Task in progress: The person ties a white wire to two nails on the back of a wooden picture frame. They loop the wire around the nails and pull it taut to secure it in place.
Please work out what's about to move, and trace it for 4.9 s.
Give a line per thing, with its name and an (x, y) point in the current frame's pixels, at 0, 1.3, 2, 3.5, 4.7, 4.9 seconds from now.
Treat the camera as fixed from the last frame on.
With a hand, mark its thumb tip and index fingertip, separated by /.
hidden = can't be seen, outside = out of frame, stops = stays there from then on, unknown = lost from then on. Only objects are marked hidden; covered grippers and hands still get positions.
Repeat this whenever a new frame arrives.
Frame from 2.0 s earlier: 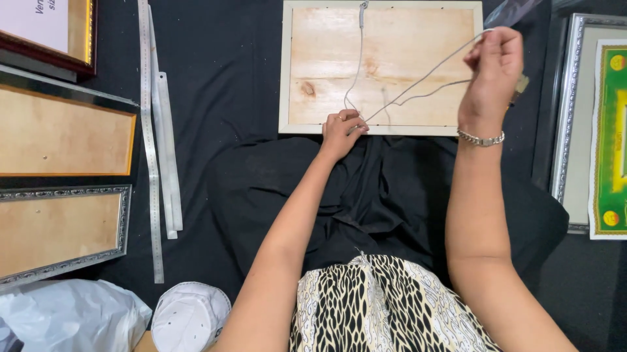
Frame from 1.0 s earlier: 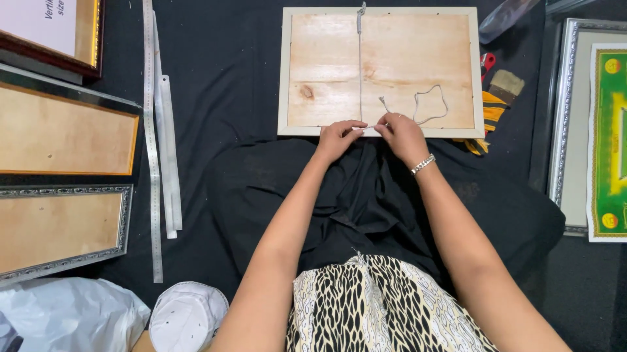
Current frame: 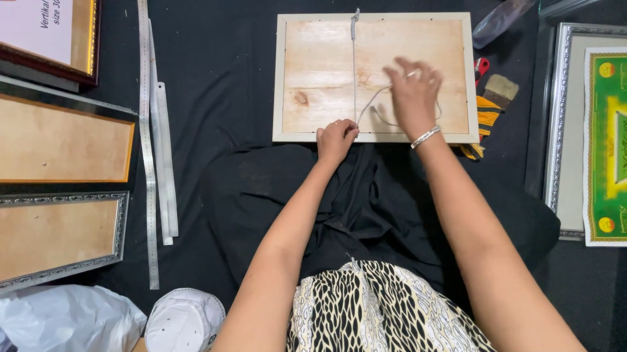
white wire: (364, 110) (376, 109) (354, 108) (371, 96) (385, 105) (388, 101)
left hand: (356, 130)/(355, 131) (360, 114)/(357, 113) (351, 116)/(355, 115) stops
right hand: (399, 86)/(387, 68) (360, 129)/(358, 127) (355, 106)/(356, 104) (409, 89)/(402, 69) (355, 118)/(357, 118) (354, 119)/(356, 117)

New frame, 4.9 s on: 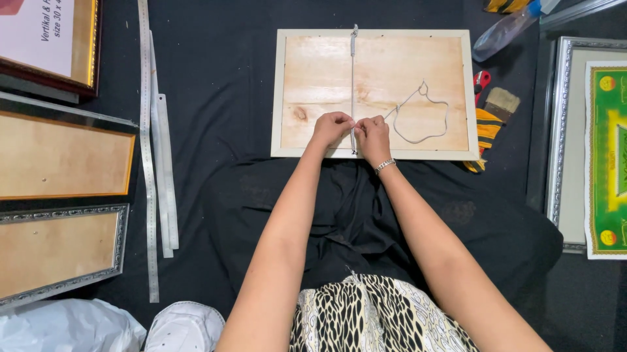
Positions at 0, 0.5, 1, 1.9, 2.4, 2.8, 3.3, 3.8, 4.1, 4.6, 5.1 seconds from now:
white wire: (390, 112) (385, 120) (379, 117) (374, 111) (373, 116) (372, 121) (380, 126) (394, 115) (403, 107) (401, 132) (402, 135)
right hand: (355, 129)/(357, 127) (354, 133)/(354, 131) (347, 138)/(347, 134) (354, 131)/(354, 130) (396, 111)/(398, 122) (396, 103)/(394, 118) (429, 129)/(433, 131) (473, 77)/(499, 93) (518, 50)/(539, 59) (353, 133)/(355, 130) (356, 131)/(359, 131)

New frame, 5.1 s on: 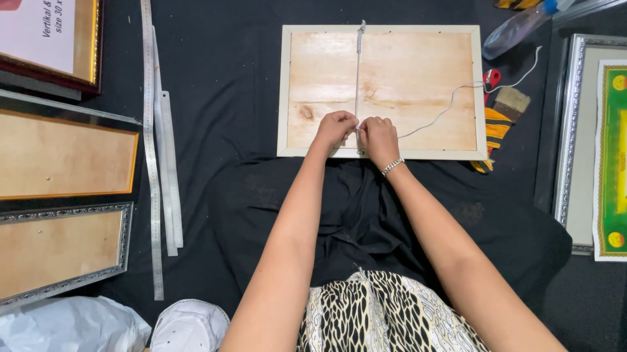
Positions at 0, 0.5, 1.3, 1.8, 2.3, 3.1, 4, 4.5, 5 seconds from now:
white wire: (408, 135) (407, 132) (406, 129) (405, 130) (405, 135) (404, 134) (399, 122) (395, 114) (404, 121)
right hand: (361, 131)/(364, 130) (359, 123)/(362, 124) (362, 124)/(363, 123) (358, 127)/(361, 128) (360, 132)/(354, 130) (354, 131)/(356, 133) (353, 136)/(351, 143) (472, 86)/(466, 100) (504, 65)/(491, 73)

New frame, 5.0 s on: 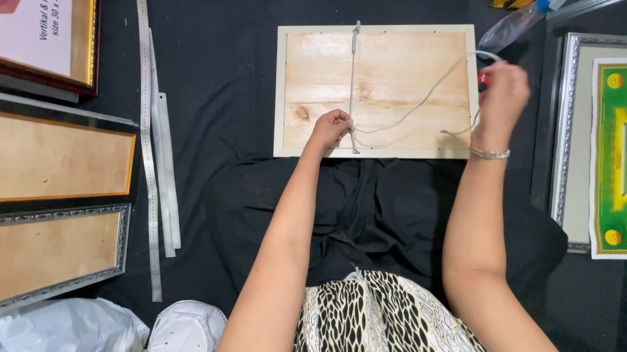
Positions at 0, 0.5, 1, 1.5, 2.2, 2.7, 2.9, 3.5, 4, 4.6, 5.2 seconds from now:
white wire: (402, 120) (404, 119) (406, 114) (406, 116) (400, 115) (394, 106) (387, 104) (387, 111) (399, 104) (394, 106) (393, 106)
right hand: (500, 63)/(487, 71) (354, 133)/(358, 128) (356, 124)/(361, 125) (359, 131)/(361, 130) (348, 138)/(356, 136) (359, 135)/(365, 137) (353, 130)/(355, 134) (453, 73)/(449, 85) (484, 55)/(477, 53) (355, 129)/(358, 128) (355, 128)/(362, 128)

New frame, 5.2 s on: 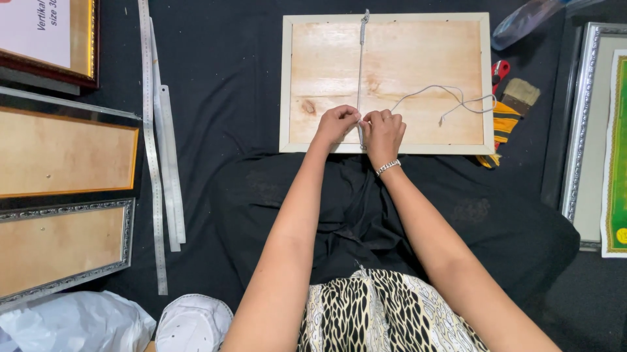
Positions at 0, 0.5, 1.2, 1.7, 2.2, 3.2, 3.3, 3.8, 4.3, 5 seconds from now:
white wire: (401, 101) (396, 104) (394, 107) (397, 112) (396, 113) (383, 112) (387, 111) (395, 108) (402, 104) (402, 97)
right hand: (361, 123)/(368, 123) (363, 124)/(364, 126) (353, 134)/(359, 134) (363, 132)/(369, 134) (365, 119)/(364, 121) (414, 95)/(416, 101) (423, 87)/(425, 98) (434, 78)/(436, 80) (440, 74)/(444, 77) (361, 124)/(364, 123)

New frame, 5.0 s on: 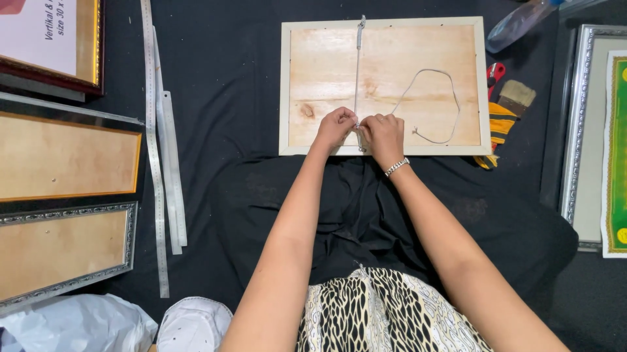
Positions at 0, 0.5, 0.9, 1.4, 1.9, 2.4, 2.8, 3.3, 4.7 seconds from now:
right hand: (361, 128)/(364, 127) (359, 126)/(363, 127) (360, 128)/(365, 127) (359, 129)/(361, 132) (359, 137)/(355, 133) (348, 140)/(357, 139) (355, 133)/(359, 135) (357, 131)/(359, 134) (496, 76)/(482, 84)

